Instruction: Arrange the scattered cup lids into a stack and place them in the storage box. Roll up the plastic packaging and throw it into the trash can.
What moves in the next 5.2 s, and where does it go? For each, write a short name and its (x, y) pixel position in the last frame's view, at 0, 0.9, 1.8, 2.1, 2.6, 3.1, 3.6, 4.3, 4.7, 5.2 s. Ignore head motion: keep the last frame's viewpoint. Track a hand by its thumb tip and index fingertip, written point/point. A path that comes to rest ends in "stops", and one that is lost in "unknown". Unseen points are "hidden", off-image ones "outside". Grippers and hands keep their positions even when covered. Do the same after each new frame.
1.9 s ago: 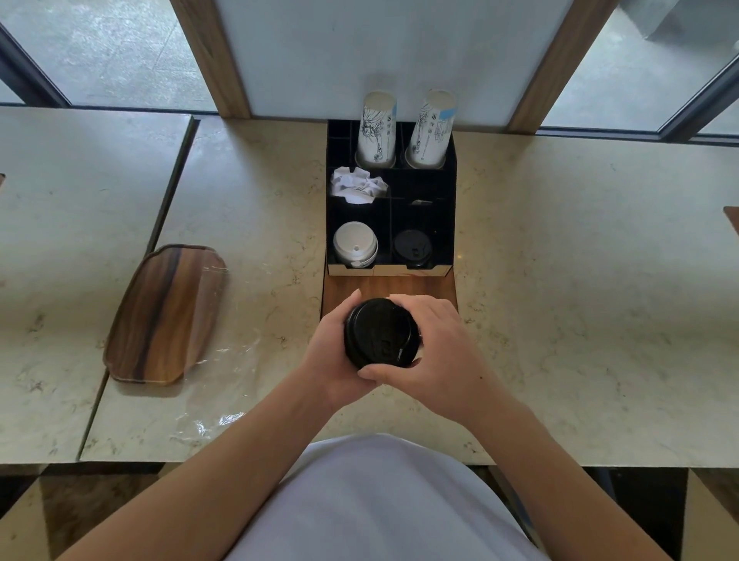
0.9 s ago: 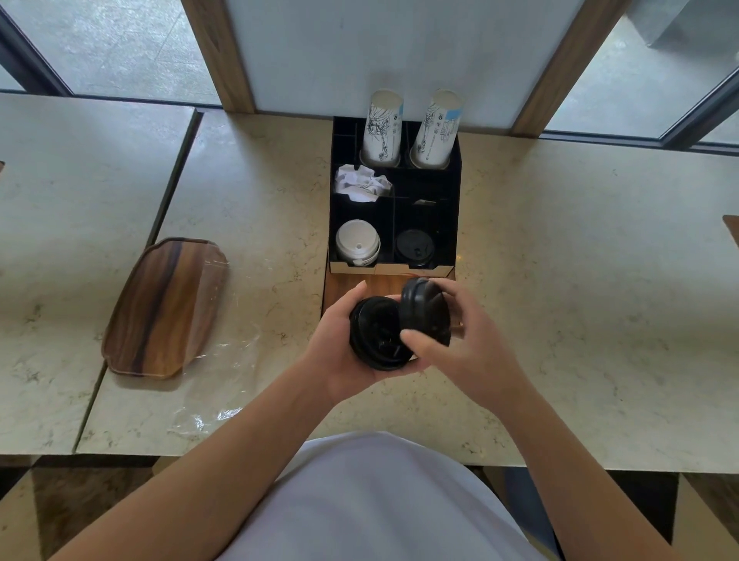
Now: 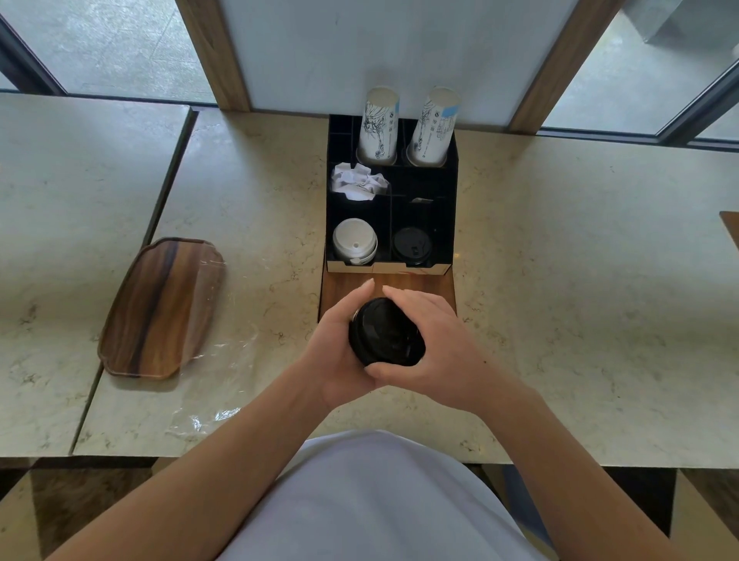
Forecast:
stack of black cup lids: (386, 333) (378, 318) (376, 333) (380, 330) (407, 290) (409, 235) (406, 240) (406, 238) (418, 240) (418, 240)
left hand: (379, 287)/(414, 310) (358, 289)/(404, 303) (358, 285)/(400, 296) (384, 289)/(405, 300) (403, 282)/(404, 286) (406, 242)/(409, 240) (395, 206)/(406, 242) (408, 217)/(407, 243) (286, 330)/(291, 331) (175, 414)/(167, 426)
right hand: (369, 364)/(382, 287) (347, 336)/(385, 282) (363, 372)/(367, 287) (371, 359)/(374, 290) (394, 309)/(404, 263) (415, 258)/(410, 216) (409, 265)/(408, 221) (411, 257)/(413, 214) (370, 312)/(370, 300) (259, 363)/(272, 366)

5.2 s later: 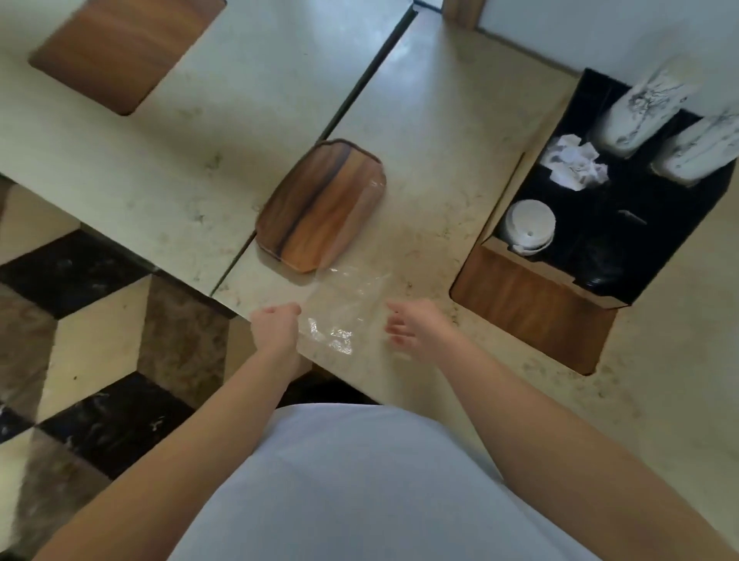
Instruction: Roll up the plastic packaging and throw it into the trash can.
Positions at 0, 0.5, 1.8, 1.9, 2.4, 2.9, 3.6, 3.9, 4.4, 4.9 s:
clear plastic bag: (352, 278) (382, 284) (502, 359) (502, 359) (494, 346) (477, 347) (445, 348) (457, 345) (566, 373) (595, 402)
left hand: (299, 309)/(286, 313) (347, 315)/(337, 311) (471, 290)/(462, 303) (464, 287)/(464, 302) (449, 282)/(448, 297) (433, 295)/(424, 292) (543, 317)/(534, 315) (572, 319)/(555, 318) (647, 312)/(638, 319) (674, 316)/(658, 319)
right hand: (384, 303)/(392, 311) (387, 333)/(392, 332) (609, 365)/(588, 371) (610, 369)/(591, 372) (565, 390)/(557, 389) (567, 392)/(566, 393) (556, 363)/(544, 360) (567, 361)/(558, 366) (694, 361)/(687, 357) (729, 365)/(712, 360)

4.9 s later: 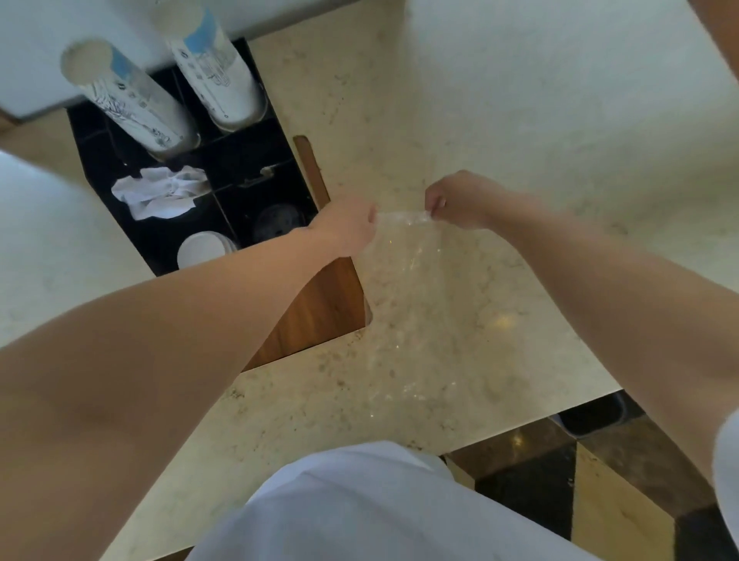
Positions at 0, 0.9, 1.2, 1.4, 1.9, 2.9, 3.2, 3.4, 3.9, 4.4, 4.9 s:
clear plastic bag: (410, 318) (409, 322) (431, 317) (431, 321) (430, 321) (433, 328) (433, 330) (431, 328) (430, 333) stops
left hand: (365, 220)/(368, 226) (360, 224)/(367, 234) (370, 230)/(377, 238) (366, 236)/(373, 241) (384, 234)/(382, 229) (390, 251)/(379, 260) (391, 249)/(391, 238) (386, 252)/(388, 255) (379, 269)/(384, 269) (391, 262)/(386, 254) (378, 269)/(375, 276)
right hand: (440, 211)/(431, 216) (440, 225)/(443, 234) (446, 222)/(447, 228) (451, 232)/(448, 236) (436, 233)/(437, 225) (443, 248)/(446, 252) (441, 249)/(433, 241) (441, 251)/(437, 251) (449, 255)/(445, 258) (445, 251)/(436, 250) (447, 260)/(449, 265)

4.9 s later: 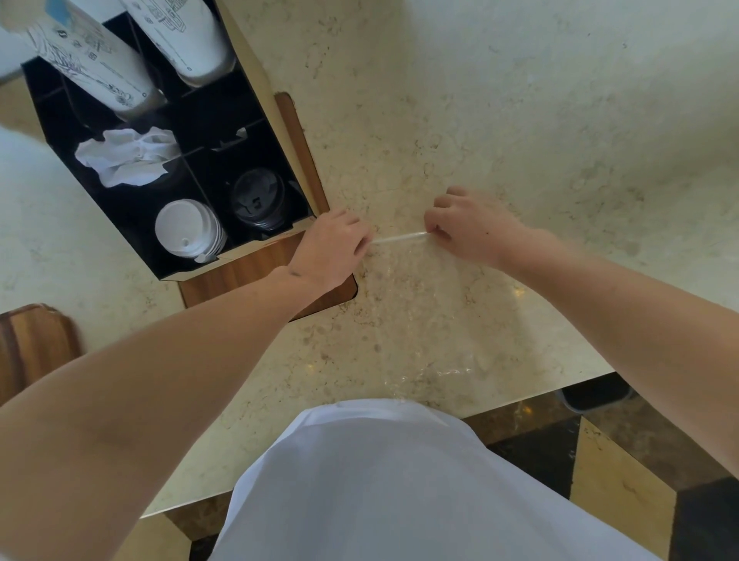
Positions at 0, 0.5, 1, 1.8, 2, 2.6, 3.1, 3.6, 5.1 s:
clear plastic bag: (416, 310) (418, 310) (418, 313) (417, 320) (417, 319) (414, 328) (413, 328) (412, 333) (408, 344)
left hand: (363, 238)/(361, 246) (359, 251)/(366, 252) (373, 242)/(371, 234) (379, 254)/(374, 258) (377, 260)/(375, 255) (376, 278)/(367, 278) (373, 272)/(374, 263) (365, 287)/(368, 288) (359, 296)/(371, 289)
right hand: (437, 229)/(439, 234) (450, 239)/(440, 235) (431, 238)/(430, 233) (435, 253)/(438, 253) (433, 249)/(430, 241) (443, 273)/(445, 269) (436, 267)/(433, 259) (439, 278)/(445, 282) (437, 292)/(431, 289)

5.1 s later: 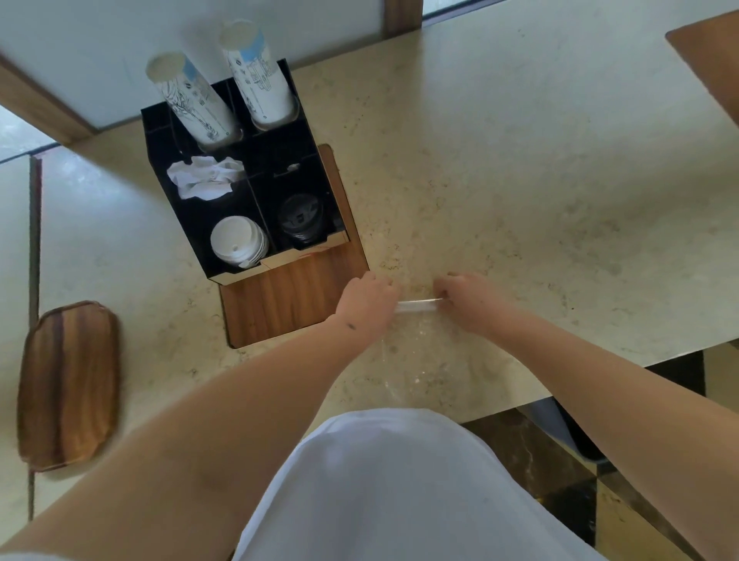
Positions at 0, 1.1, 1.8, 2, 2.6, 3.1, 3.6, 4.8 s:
clear plastic bag: (421, 347) (427, 358) (423, 357) (423, 356) (426, 363) (416, 364) stops
left hand: (379, 300)/(390, 295) (390, 321)/(390, 317) (383, 323)/(385, 312) (386, 315)/(390, 310) (384, 324)/(393, 324) (389, 325)/(391, 329) (383, 326)/(390, 331) (391, 334)/(389, 336)
right hand: (447, 300)/(442, 299) (443, 311)/(442, 315) (448, 305)/(438, 303) (445, 305)/(438, 308) (443, 322)/(442, 323) (416, 329)/(419, 331) (445, 323)/(439, 329) (445, 333)/(444, 330)

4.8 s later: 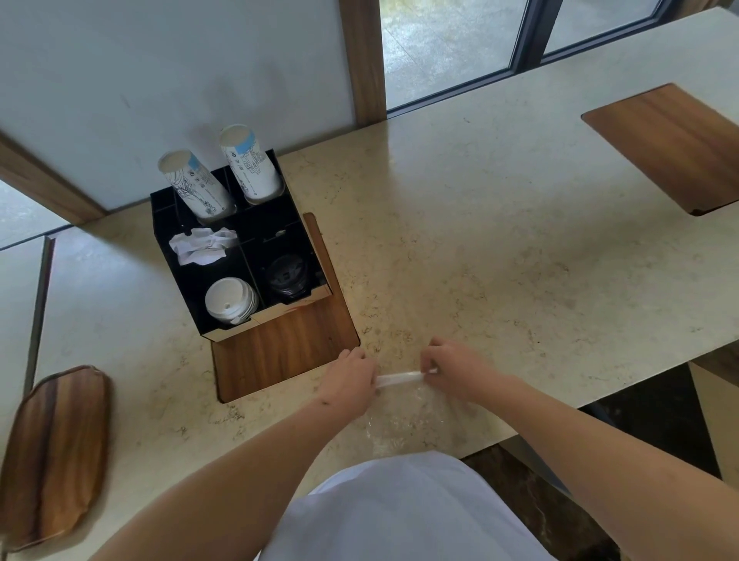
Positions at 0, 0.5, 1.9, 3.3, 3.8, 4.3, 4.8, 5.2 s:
left hand: (374, 377)/(372, 379) (360, 387)/(376, 383) (374, 392)/(373, 396) (355, 399)/(368, 400) (373, 389)/(369, 398) (366, 403)/(371, 406) (369, 418)/(361, 423) (368, 408)/(367, 409)
right hand: (425, 373)/(423, 370) (426, 373)/(430, 380) (426, 385)/(425, 389) (435, 396)/(430, 397) (422, 389)/(421, 391) (423, 395)/(423, 398) (423, 407)/(430, 411) (419, 402)/(421, 399)

